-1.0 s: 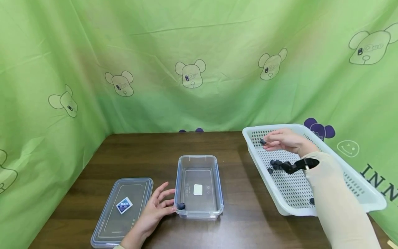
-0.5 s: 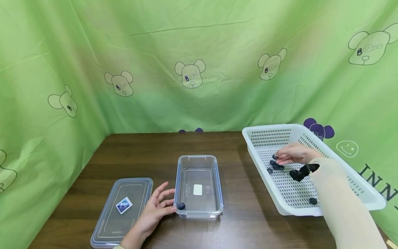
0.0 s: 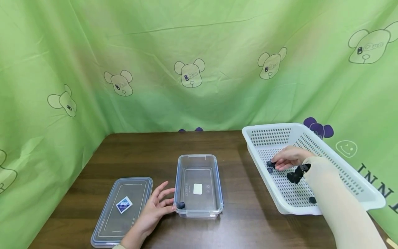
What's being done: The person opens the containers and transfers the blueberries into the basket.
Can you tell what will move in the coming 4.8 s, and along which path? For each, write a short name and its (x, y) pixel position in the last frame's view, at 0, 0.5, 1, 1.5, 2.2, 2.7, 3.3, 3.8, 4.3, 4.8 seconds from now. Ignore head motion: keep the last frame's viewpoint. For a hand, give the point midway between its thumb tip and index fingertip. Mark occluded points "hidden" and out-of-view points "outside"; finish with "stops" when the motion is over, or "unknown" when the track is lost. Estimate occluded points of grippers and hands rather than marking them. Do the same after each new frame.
blueberry: (181, 205) (181, 205) (181, 205) (181, 205) (181, 205) (182, 206) (186, 193) (197, 175) (222, 152) (261, 140)
right hand: (282, 162) (279, 157) (260, 139) (215, 163) (192, 198) (192, 206) (196, 193) (206, 173) (233, 151) (272, 139)

